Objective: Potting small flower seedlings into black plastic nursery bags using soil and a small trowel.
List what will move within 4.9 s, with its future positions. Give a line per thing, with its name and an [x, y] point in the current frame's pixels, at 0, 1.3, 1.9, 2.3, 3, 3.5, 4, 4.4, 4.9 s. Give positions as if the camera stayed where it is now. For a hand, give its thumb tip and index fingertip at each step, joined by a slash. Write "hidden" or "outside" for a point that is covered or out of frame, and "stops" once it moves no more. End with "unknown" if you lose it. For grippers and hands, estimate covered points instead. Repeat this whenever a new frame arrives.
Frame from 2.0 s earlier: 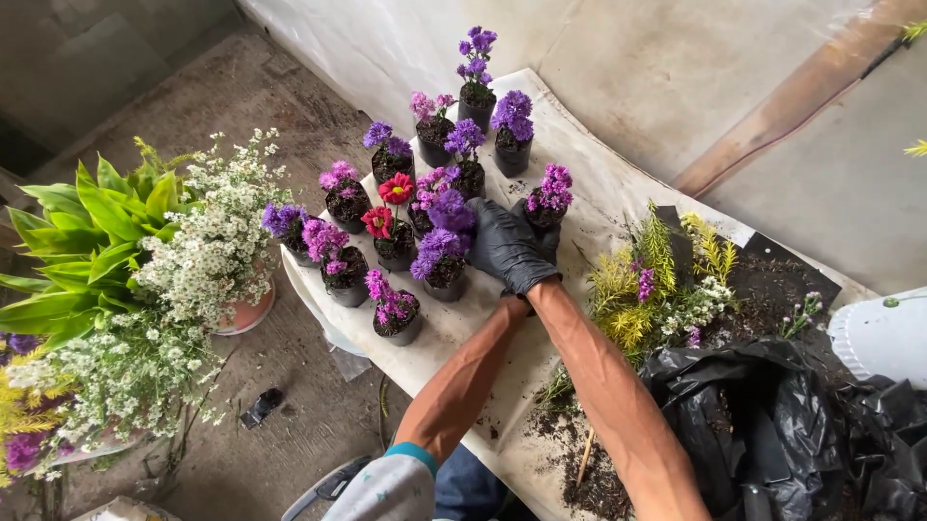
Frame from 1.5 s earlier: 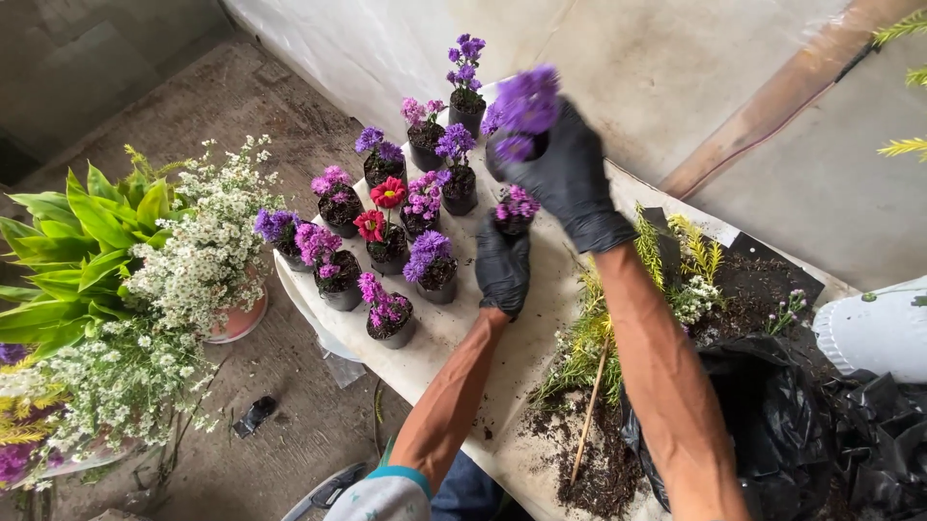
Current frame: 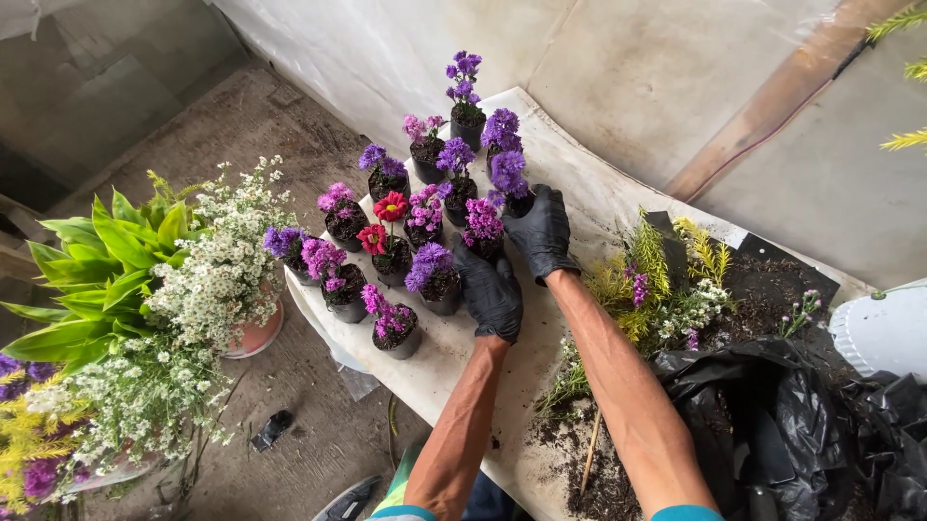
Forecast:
purple flower seedling in black bag: [514, 190] [530, 188] [538, 181] [538, 181] [536, 182] stops
magenta flower seedling in black bag: [484, 234] [491, 223] [499, 213] stops
left hand: [502, 253]/[453, 231] [507, 245]/[471, 216] [507, 240]/[475, 208] [512, 235]/[477, 209] [514, 238]/[477, 211] [518, 238]/[483, 213] [531, 229]/[488, 208] [530, 229]/[491, 212] [528, 227]/[485, 205]
right hand: [503, 212]/[528, 191] [505, 219]/[539, 208] [511, 208]/[544, 202] [511, 208]/[544, 202] [508, 205]/[540, 202] [513, 214]/[543, 205] [513, 213]/[542, 204] [510, 221]/[543, 198] [696, 279]/[692, 276]

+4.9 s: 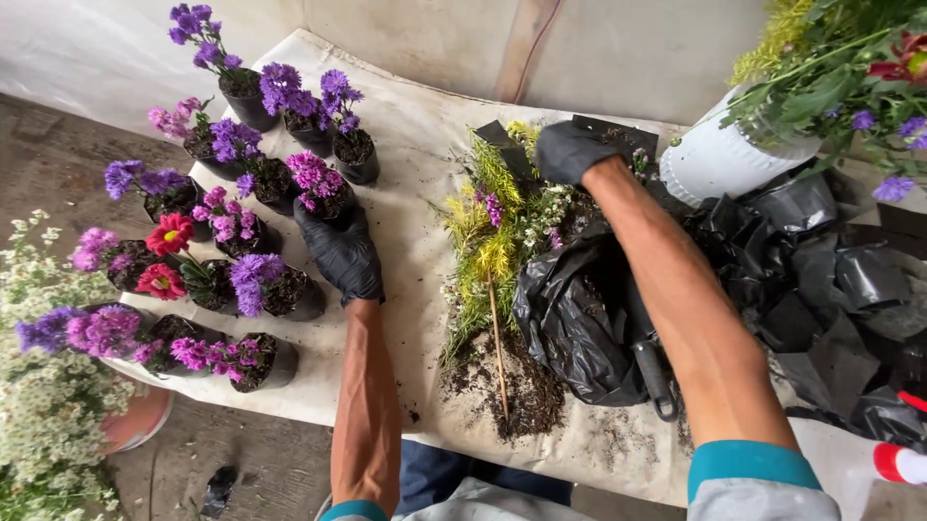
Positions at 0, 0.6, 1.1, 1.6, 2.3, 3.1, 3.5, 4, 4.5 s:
left hand: [360, 190]/[301, 184] [358, 192]/[299, 187] [359, 215]/[311, 208] [361, 226]/[349, 221] [443, 242]/[440, 245] [451, 243]/[448, 254] stops
right hand: [544, 177]/[542, 175] [577, 172]/[567, 169] [598, 143]/[596, 138] [613, 186]/[606, 164] [696, 430]/[705, 422] [628, 445]/[618, 449] [733, 409]/[713, 428] [742, 268]/[751, 227] [739, 260]/[752, 241]

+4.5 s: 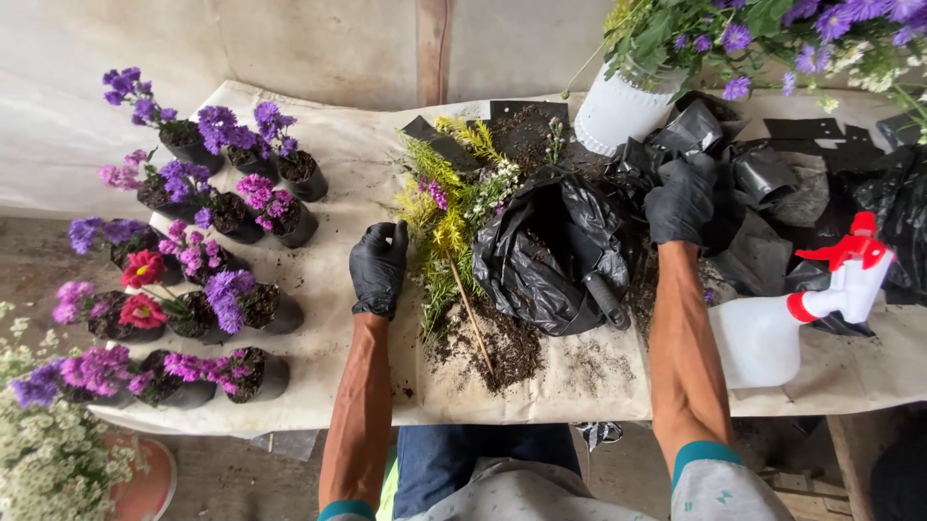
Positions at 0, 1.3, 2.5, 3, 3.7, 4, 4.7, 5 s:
small black plastic nursery bag: [698, 164] [482, 323] [481, 325] [486, 341] [489, 346] [489, 346] [463, 344] [463, 342]
left hand: [405, 223]/[404, 236] [464, 341]/[456, 314] [468, 330]/[460, 301] [463, 322]/[472, 302] [459, 327]/[464, 321] [457, 326]/[466, 322] [467, 342]/[455, 321] [454, 333]/[450, 319]
right hand: [657, 186]/[663, 168] [504, 327]/[486, 308] [498, 348]/[482, 305] [487, 346]/[479, 323] [514, 362]/[503, 349] [508, 350]/[496, 343] [469, 348]/[453, 344] [490, 369]/[476, 346]

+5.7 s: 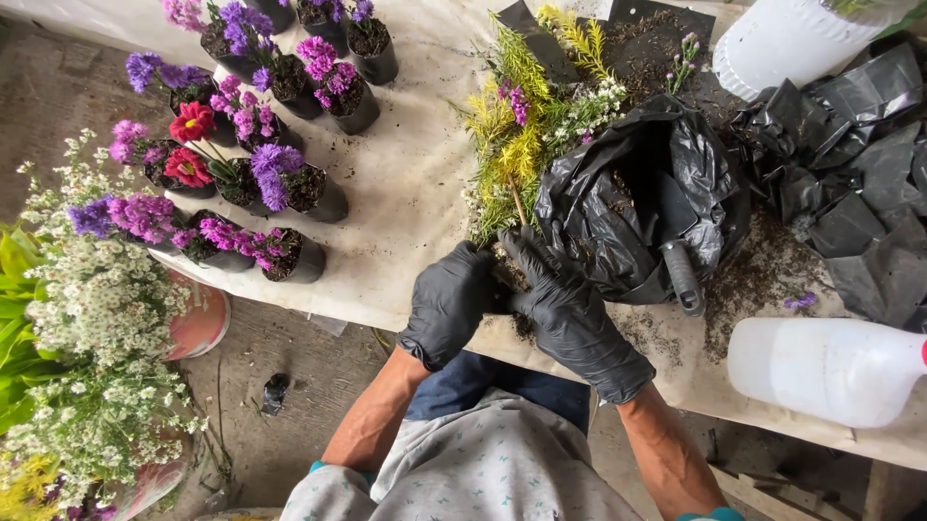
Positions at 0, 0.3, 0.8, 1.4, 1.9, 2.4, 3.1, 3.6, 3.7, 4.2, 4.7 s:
small black plastic nursery bag: [500, 285] [500, 287] [496, 291] [502, 295] [496, 294] [500, 294] [508, 291] [525, 293] [519, 292] [505, 283] [518, 274]
small black hand trowel: [672, 246] [672, 246] [670, 248] [686, 229] [685, 235] [699, 214] [686, 234] [698, 229] [699, 228] [709, 253] [651, 297]
left hand: [502, 255]/[501, 262] [501, 275]/[501, 253] [488, 278]/[490, 256] [489, 276]/[499, 256] [475, 279]/[488, 255] [487, 279]/[495, 259] [487, 274]/[497, 257] [519, 286]/[498, 230] [511, 291]/[503, 240] [502, 266]/[499, 253] [526, 264]/[521, 264]
right hand: [519, 288]/[504, 277] [549, 295]/[527, 260] [662, 277]/[696, 262] [684, 208]/[698, 190] [656, 260]/[684, 235] [674, 222]/[692, 203] [680, 245]/[689, 234] [697, 244]/[706, 235] [701, 245]/[706, 235] [722, 272]/[739, 273] [670, 305]/[664, 281]

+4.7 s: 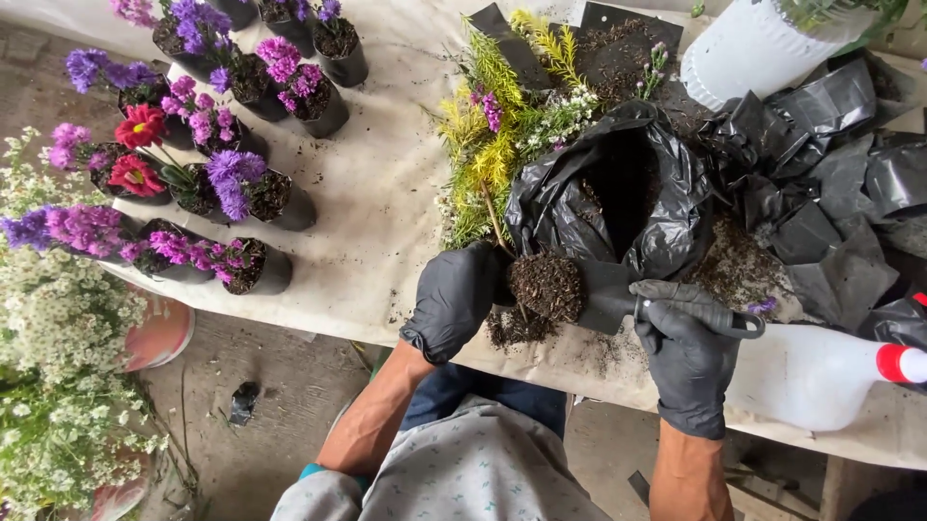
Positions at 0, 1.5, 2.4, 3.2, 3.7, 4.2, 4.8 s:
small black hand trowel: [630, 301] [660, 246] [664, 237] [658, 300] [609, 296] [555, 297] [533, 293]
left hand: [506, 269]/[501, 269] [511, 284]/[520, 253] [507, 256]/[510, 240] [495, 269]/[492, 254] [505, 264]/[513, 260] [486, 272]/[488, 261] [471, 282]/[473, 262]
right hand: [648, 309]/[643, 285] [650, 246]/[655, 236] [669, 248]/[678, 242] [683, 302]/[678, 294] [622, 280]/[626, 278] [560, 290]/[577, 295] [535, 283]/[551, 298]

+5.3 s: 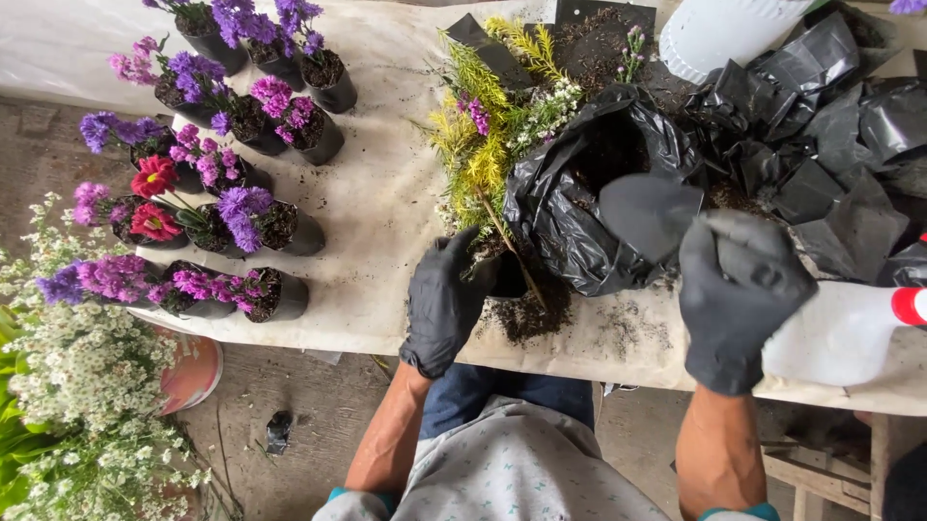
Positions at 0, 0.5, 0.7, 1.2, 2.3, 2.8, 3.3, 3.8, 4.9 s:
small black hand trowel: [697, 229] [664, 213] [652, 218] [656, 220] [698, 247] [636, 287] [608, 271] [562, 281] [553, 281]
left hand: [496, 261]/[482, 229] [520, 272]/[523, 258] [507, 271]/[506, 259] [522, 281]/[520, 262] [492, 257]/[488, 271] [516, 254]/[519, 262] [514, 263]/[518, 254] [499, 264]/[505, 254] [499, 269]/[495, 263]
right hand: [702, 219]/[700, 227] [655, 206]/[660, 199] [641, 218]/[651, 212] [663, 219]/[667, 224] [717, 256]/[734, 262] [657, 274]/[651, 273] [612, 256]/[625, 258] [561, 272]/[571, 272] [568, 262]/[582, 278]

